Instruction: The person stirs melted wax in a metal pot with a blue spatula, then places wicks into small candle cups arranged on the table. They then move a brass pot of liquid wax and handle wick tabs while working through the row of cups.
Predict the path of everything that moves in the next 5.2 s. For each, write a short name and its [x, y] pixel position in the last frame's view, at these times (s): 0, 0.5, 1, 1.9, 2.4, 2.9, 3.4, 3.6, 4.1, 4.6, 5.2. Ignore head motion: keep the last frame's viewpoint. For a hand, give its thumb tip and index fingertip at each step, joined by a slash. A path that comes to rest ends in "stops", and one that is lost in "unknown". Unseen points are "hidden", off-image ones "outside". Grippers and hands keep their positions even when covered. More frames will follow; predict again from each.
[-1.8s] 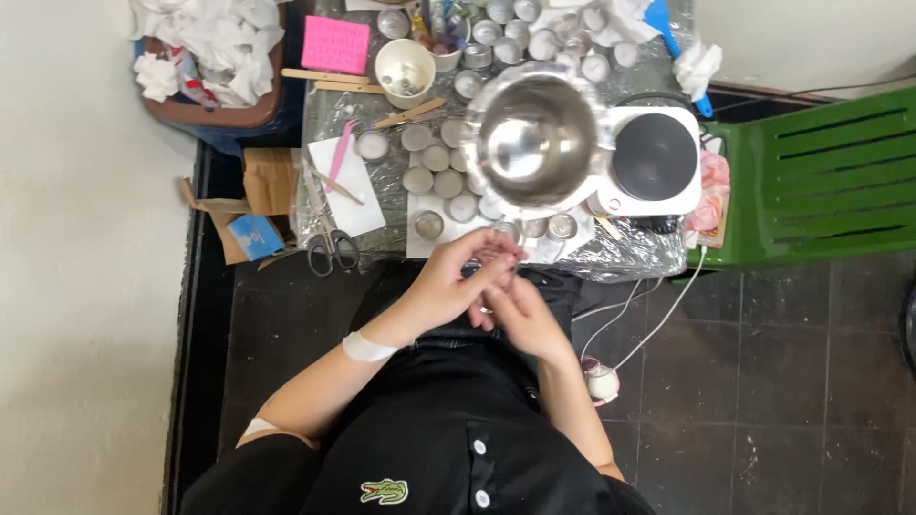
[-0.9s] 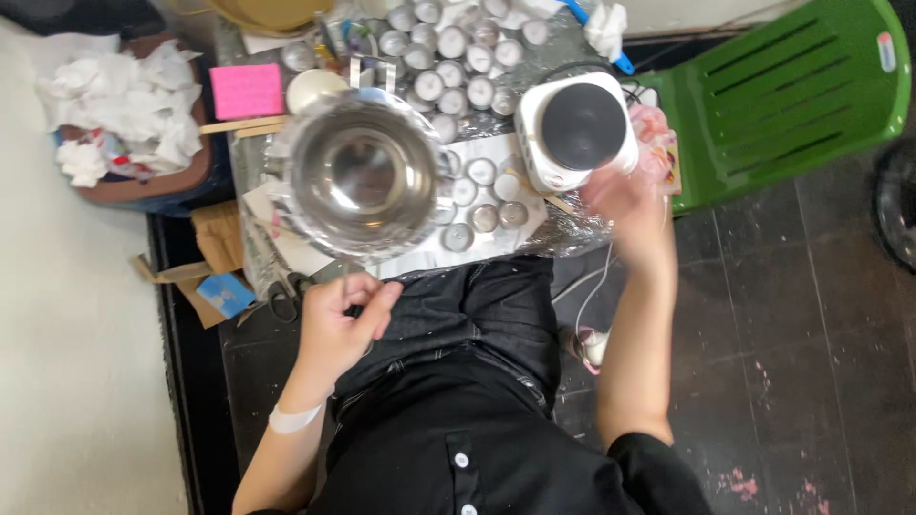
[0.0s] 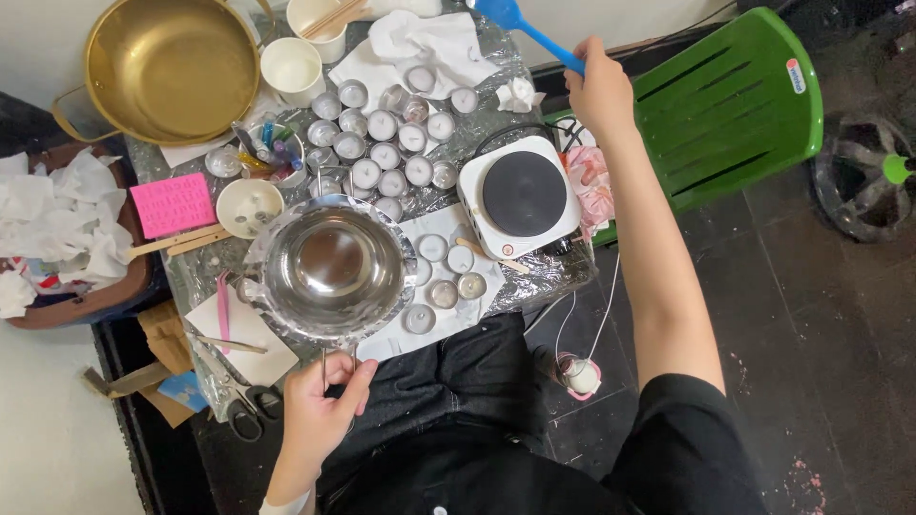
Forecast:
stainless steel melting pot: [332, 269] [365, 274] [366, 293] [369, 312] [380, 297] [400, 288] [401, 281] [403, 289] [426, 301] [422, 299] [405, 308]
blue silicone spatula: [535, 34] [556, 95] [512, 313] [443, 340] [440, 351] [453, 349] [462, 337] [497, 347] [487, 352] [477, 360] [551, 345]
left hand: [371, 364]/[359, 383] [377, 365]/[379, 389] [379, 382]/[366, 394] [379, 396]/[367, 413] [385, 386]/[373, 401] [400, 375]/[386, 387] [397, 368]/[382, 380] [396, 378]/[381, 389] [404, 387]/[385, 405] [417, 394]/[396, 412] [404, 413]/[400, 437]
right hand: [569, 76]/[578, 60] [592, 137]/[591, 130] [602, 316]/[565, 306] [544, 370]/[479, 345] [523, 390]/[480, 353] [511, 387]/[482, 354] [514, 364]/[493, 331] [550, 369]/[536, 331] [554, 349]/[534, 344] [543, 369]/[522, 347] [619, 353]/[606, 343]

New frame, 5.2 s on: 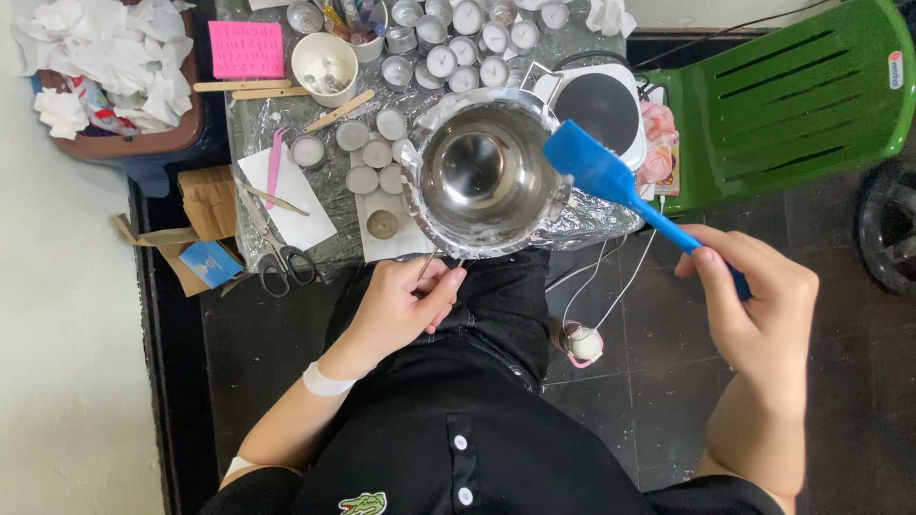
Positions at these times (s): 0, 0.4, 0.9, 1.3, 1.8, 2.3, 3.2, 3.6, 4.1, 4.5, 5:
stainless steel melting pot: [484, 175] [491, 180] [497, 185] [503, 189] [511, 195] [503, 187] [501, 186] [506, 190] [499, 185] [489, 190] [497, 203]
blue silicone spatula: [641, 209] [634, 227] [583, 221] [566, 213] [557, 222] [569, 208] [555, 206] [538, 226] [573, 205] [560, 192] [541, 202]
left hand: [460, 276]/[448, 301] [467, 285]/[448, 302] [470, 284]/[449, 297] [473, 288]/[451, 302] [477, 289]/[456, 303] [471, 287]/[450, 299] [471, 285]/[449, 299] [472, 286]/[450, 299] [473, 281]/[456, 291] [469, 290]/[454, 304] [463, 296]/[446, 313]
right hand: [696, 245]/[684, 235] [688, 261]/[683, 236] [614, 258]/[623, 229] [596, 248]/[605, 222] [590, 254]/[596, 228] [602, 243]/[612, 216] [591, 241]/[595, 219] [583, 248]/[584, 226] [607, 235]/[619, 214] [598, 222]/[602, 203] [605, 231]/[568, 198]

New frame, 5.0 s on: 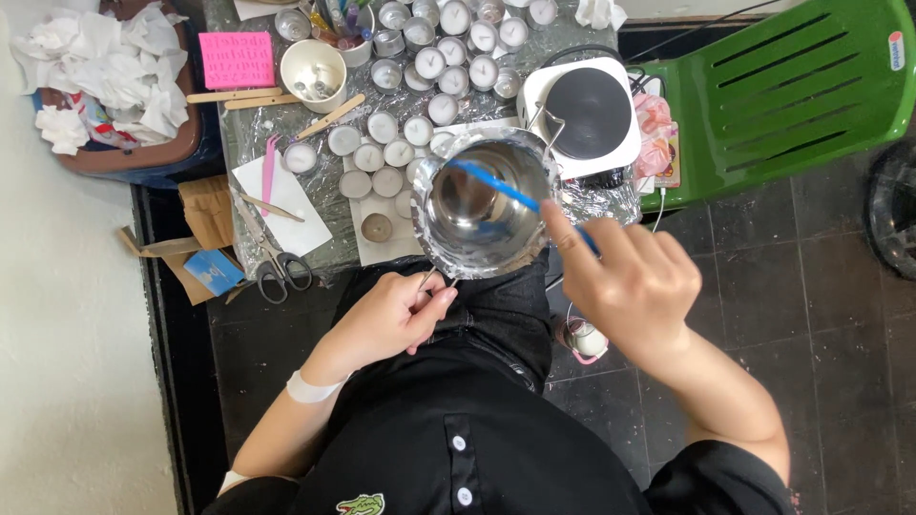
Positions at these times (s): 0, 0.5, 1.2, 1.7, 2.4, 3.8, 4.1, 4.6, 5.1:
stainless steel melting pot: [484, 202] [462, 184] [461, 185] [471, 194] [478, 213] [482, 222] [483, 214] [470, 209] [483, 216]
blue silicone spatula: [522, 199] [533, 184] [517, 219] [513, 210] [487, 233] [512, 218] [526, 211] [519, 217] [514, 223]
left hand: [453, 295]/[438, 313] [431, 281]/[416, 298] [430, 280]/[411, 290] [431, 290]/[416, 303] [450, 308]/[431, 313] [445, 313]/[438, 305] [438, 303]/[428, 304] [422, 305]/[411, 310] [432, 309]/[420, 313]
right hand: [589, 225]/[547, 193] [595, 223]/[552, 191] [566, 250]/[537, 224] [558, 241]/[545, 215] [529, 270]/[518, 245] [548, 246]/[541, 225] [558, 243]/[556, 217] [557, 254]/[552, 229] [551, 256]/[549, 234]

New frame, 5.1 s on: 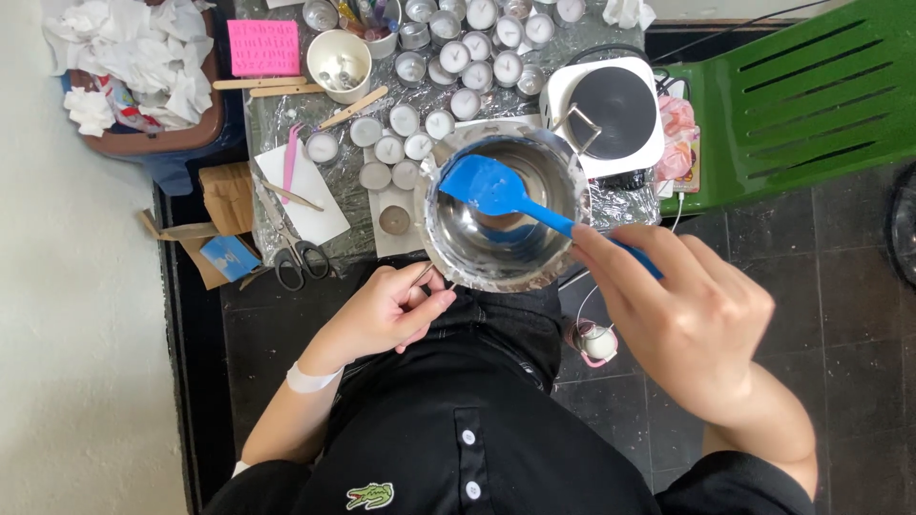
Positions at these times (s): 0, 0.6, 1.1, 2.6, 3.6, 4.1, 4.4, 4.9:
stainless steel melting pot: [505, 209] [520, 206] [524, 202] [518, 179] [638, 73] outside [687, 13] [692, 42]
blue silicone spatula: [544, 215] [547, 223] [548, 224] [501, 251] [615, 141] [687, 41] [687, 73] [657, 103]
left hand: [449, 299]/[437, 302] [462, 298]/[447, 299] [468, 291]/[453, 296] [481, 281]/[467, 286] [581, 169]/[566, 186] [633, 82]/[612, 103] [618, 111]/[598, 125] [618, 140]/[596, 150]
right hand: [579, 250]/[580, 227] [594, 261]/[599, 242] [597, 259]/[601, 241] [540, 297]/[547, 282] [640, 193]/[654, 177] [717, 92]/[731, 76] [728, 114]/[740, 104] [691, 154]/[705, 140]

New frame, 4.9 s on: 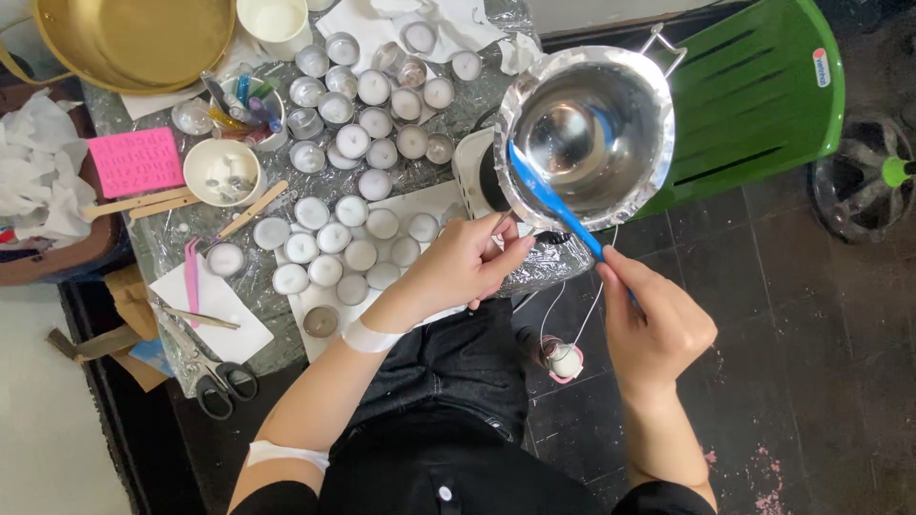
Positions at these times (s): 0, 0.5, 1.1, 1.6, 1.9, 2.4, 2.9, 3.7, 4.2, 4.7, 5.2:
stainless steel melting pot: [584, 139] [581, 148] [533, 162] [398, 162] [354, 164] [354, 172] [393, 191] [459, 254] [467, 261] [477, 265] [471, 255]
blue silicone spatula: [561, 209] [568, 225] [600, 220] [615, 108] [540, 24] [543, 40] [552, 224] [484, 336] [507, 338] [494, 347] [499, 312]
left hand: [530, 246]/[512, 254] [528, 254]/[509, 265] [503, 264]/[485, 274] [407, 263]/[402, 279] [373, 264]/[370, 284] [373, 272]/[367, 290] [393, 294]/[376, 307] [432, 353]/[398, 366] [439, 358]/[407, 371] [445, 360]/[420, 364] [440, 349]/[417, 357]
right hand: [605, 258]/[614, 249] [601, 267]/[608, 256] [633, 264]/[631, 252] [652, 145]/[647, 134] [569, 38]/[576, 29] [571, 50]/[576, 40] [605, 236]/[617, 216] [539, 364]/[545, 355] [553, 373]/[564, 367] [539, 378]/[543, 367] [543, 347]/[544, 331]

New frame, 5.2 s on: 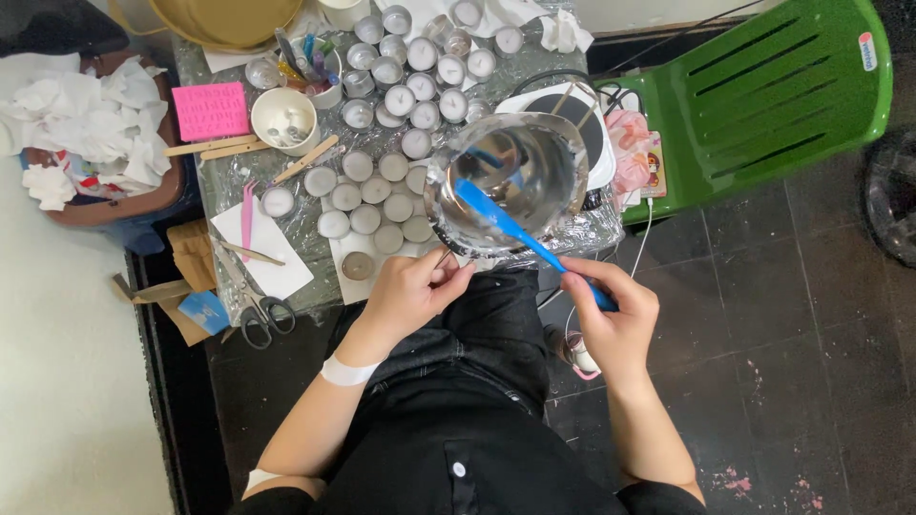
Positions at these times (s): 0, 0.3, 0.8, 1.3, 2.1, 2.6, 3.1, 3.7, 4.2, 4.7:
stainless steel melting pot: [507, 183] [458, 140] [431, 92] [424, 97] [463, 152] [474, 172] [471, 168] [471, 168] [506, 157] [568, 128]
blue silicone spatula: [528, 240] [600, 172] outside [595, 4] [568, 162] [550, 179] [513, 218] [504, 235] [579, 214] [618, 192]
left hand: [470, 270]/[448, 275] [452, 239]/[436, 253] [437, 177]/[428, 193] [430, 179]/[421, 194] [441, 242]/[420, 248] [442, 261]/[420, 269] [438, 257]/[419, 265] [438, 254]/[420, 263] [484, 247]/[478, 259] [545, 205]/[540, 218]
right hand: [567, 276]/[569, 260] [639, 208]/[640, 195] [614, 18]/[620, 4] [616, 31]/[624, 17] [629, 197]/[625, 197] [611, 228]/[587, 202] [549, 260]/[549, 247] [529, 271]/[532, 250] [591, 277]/[599, 247] [637, 251]/[652, 210]

